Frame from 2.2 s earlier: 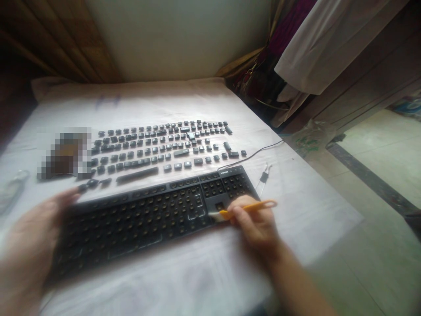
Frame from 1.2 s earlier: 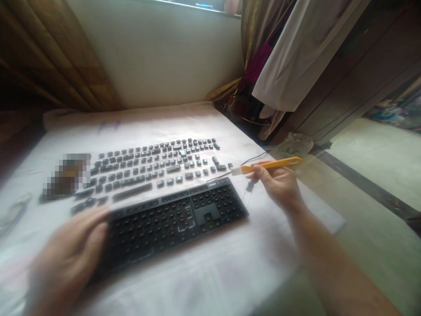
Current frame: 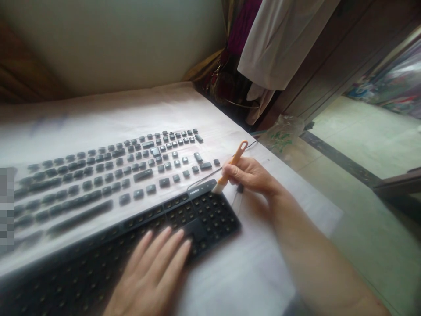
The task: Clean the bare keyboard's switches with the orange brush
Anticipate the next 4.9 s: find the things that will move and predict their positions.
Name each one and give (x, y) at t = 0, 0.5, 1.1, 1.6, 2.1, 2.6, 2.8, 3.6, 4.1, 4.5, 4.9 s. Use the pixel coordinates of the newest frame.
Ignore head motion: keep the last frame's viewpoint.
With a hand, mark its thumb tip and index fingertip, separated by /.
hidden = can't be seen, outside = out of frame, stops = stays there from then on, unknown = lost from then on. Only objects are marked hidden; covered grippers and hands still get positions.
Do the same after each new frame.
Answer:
orange brush: (231, 167) (229, 169) (226, 171) (227, 172) (226, 172) (227, 171) (226, 173) (221, 178) (221, 178) (220, 177) (222, 174)
right hand: (224, 166)/(226, 178) (220, 170)/(225, 182) (216, 173)/(219, 183) (217, 172)/(222, 184) (216, 174)/(221, 186) (217, 173)/(221, 183) (216, 174)/(222, 186) (210, 181)/(214, 189) (207, 188)/(211, 195) (208, 187)/(210, 194) (207, 184)/(208, 188)

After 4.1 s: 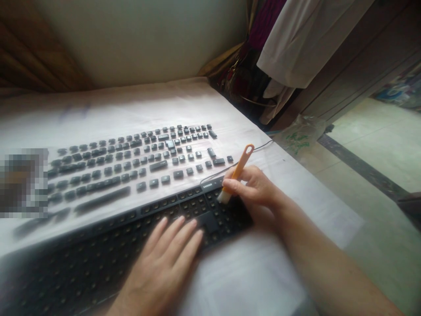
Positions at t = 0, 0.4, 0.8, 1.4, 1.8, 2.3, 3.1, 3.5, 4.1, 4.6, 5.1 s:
orange brush: (236, 174) (235, 173) (238, 170) (232, 178) (233, 178) (239, 174) (237, 177) (231, 181) (243, 172) (236, 178) (235, 177)
right hand: (222, 182)/(225, 189) (222, 181)/(224, 188) (223, 178)/(222, 183) (218, 188)/(217, 193) (218, 186)/(216, 189) (221, 183)/(222, 191) (219, 187)/(222, 194) (218, 192)/(221, 199) (228, 181)/(230, 188) (224, 187)/(228, 195) (224, 187)/(226, 194)

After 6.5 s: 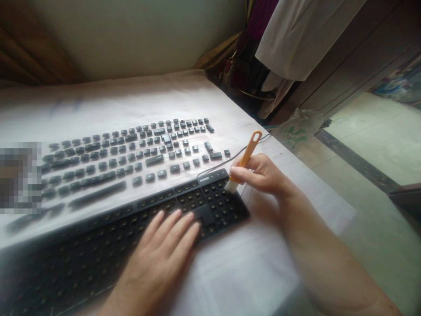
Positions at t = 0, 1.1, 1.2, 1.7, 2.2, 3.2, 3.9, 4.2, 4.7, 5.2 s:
orange brush: (243, 162) (240, 165) (241, 166) (245, 164) (244, 165) (239, 169) (238, 173) (233, 173) stops
right hand: (228, 171)/(233, 180) (230, 176)/(236, 184) (231, 176)/(237, 185) (233, 173)/(240, 182) (231, 177)/(241, 187) (228, 180)/(236, 190) (226, 185)/(238, 193) (221, 185)/(226, 191) (219, 190)/(229, 199) (220, 186)/(225, 194)

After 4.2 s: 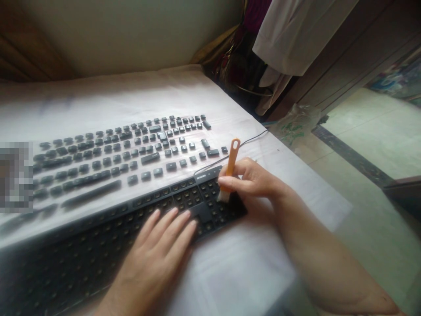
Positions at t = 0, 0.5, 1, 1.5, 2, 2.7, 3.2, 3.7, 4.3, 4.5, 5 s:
orange brush: (230, 170) (227, 175) (227, 172) (231, 171) (223, 177) (225, 177) (228, 178) (223, 184) (223, 182) (224, 183) (233, 173)
right hand: (217, 182)/(223, 189) (216, 187)/(226, 196) (216, 183)/(223, 191) (219, 184)/(226, 192) (213, 189)/(216, 194) (213, 190)/(217, 196) (217, 191)/(221, 197) (214, 199)/(221, 209) (214, 196)/(220, 205) (215, 196)/(225, 206) (223, 184)/(231, 193)

